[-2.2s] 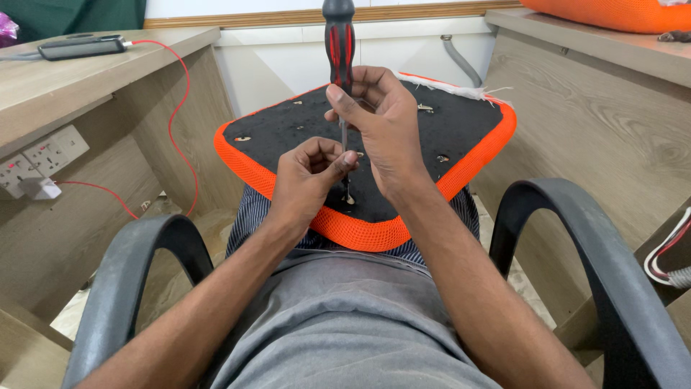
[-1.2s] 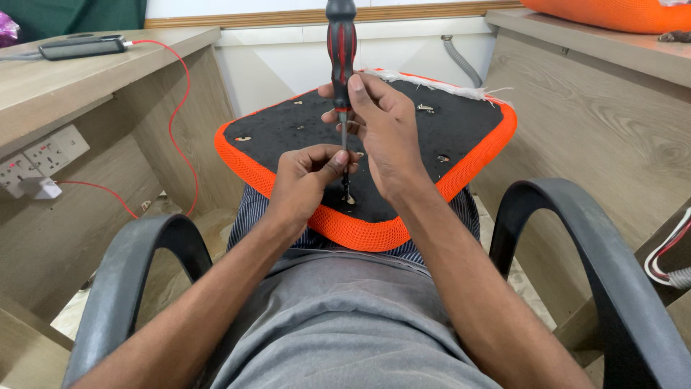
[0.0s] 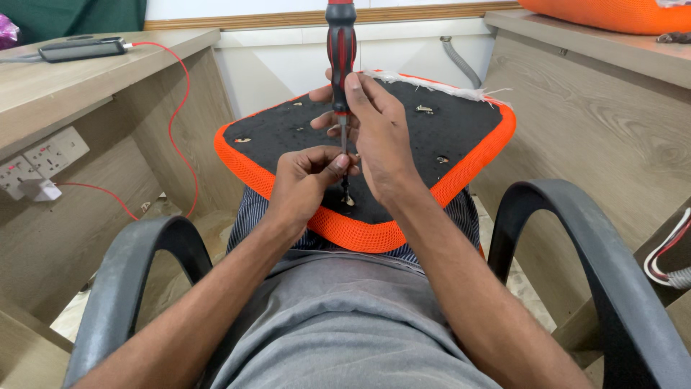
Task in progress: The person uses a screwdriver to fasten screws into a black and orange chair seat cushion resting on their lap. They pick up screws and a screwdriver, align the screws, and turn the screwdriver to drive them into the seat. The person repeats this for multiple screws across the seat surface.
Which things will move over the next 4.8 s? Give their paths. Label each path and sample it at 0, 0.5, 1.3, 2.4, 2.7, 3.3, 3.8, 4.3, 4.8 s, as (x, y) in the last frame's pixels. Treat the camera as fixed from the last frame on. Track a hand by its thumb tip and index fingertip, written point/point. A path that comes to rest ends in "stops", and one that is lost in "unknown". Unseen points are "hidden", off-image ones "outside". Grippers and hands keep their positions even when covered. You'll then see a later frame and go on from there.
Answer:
right hand: (353, 79)/(328, 77) (345, 80)/(335, 76) (356, 74)/(333, 73) (339, 83)/(329, 84) (344, 84)/(330, 87) (350, 79)/(329, 84) (341, 84)/(336, 81) (342, 79)/(331, 76) (346, 80)/(338, 82)

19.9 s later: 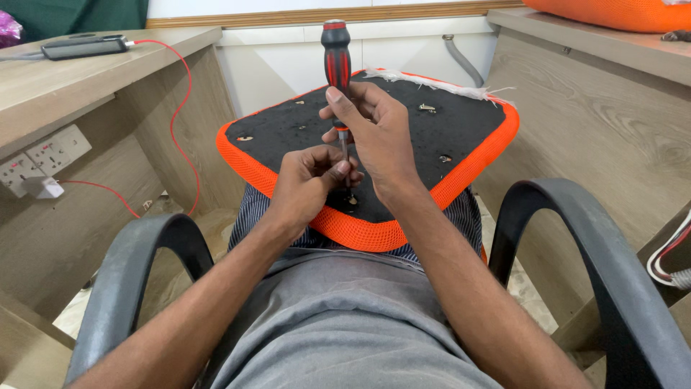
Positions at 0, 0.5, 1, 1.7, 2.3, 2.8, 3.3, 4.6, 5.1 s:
red and black screwdriver: (339, 94) (343, 94) (346, 94) (349, 95) (349, 95) (354, 95) (351, 98) (351, 98) (339, 99)
right hand: (334, 92)/(329, 95) (334, 92)/(329, 97) (335, 92)/(330, 98) (352, 81)/(333, 95) (346, 85)/(333, 98) (347, 82)/(330, 94) (371, 78)/(335, 83) (331, 102)/(338, 89) (339, 101)/(319, 104)

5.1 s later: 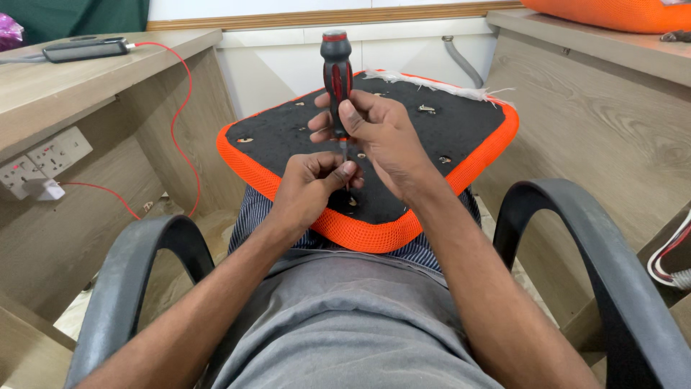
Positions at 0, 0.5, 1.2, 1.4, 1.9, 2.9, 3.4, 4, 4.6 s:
red and black screwdriver: (340, 100) (339, 102) (344, 103) (362, 96) (442, 100) (457, 126) (460, 118) (476, 125) (480, 117)
black and orange seat cushion: (366, 150) (366, 150) (366, 150) (366, 150) (366, 150) (366, 148) (357, 144) (354, 141) (366, 141)
left hand: (354, 165)/(361, 177) (352, 164)/(360, 178) (352, 169)/(363, 180) (354, 159)/(364, 162) (284, 143)/(289, 138) (253, 147)/(238, 144) (250, 155)/(246, 159) (236, 156)/(225, 165) (238, 166)/(231, 174)
right hand: (340, 103)/(320, 106) (329, 109)/(328, 108) (337, 119)/(333, 111) (354, 100)/(347, 95) (432, 92)/(438, 92) (451, 114)/(463, 114) (456, 107)/(467, 104) (479, 111)/(483, 117) (479, 105)/(488, 114)

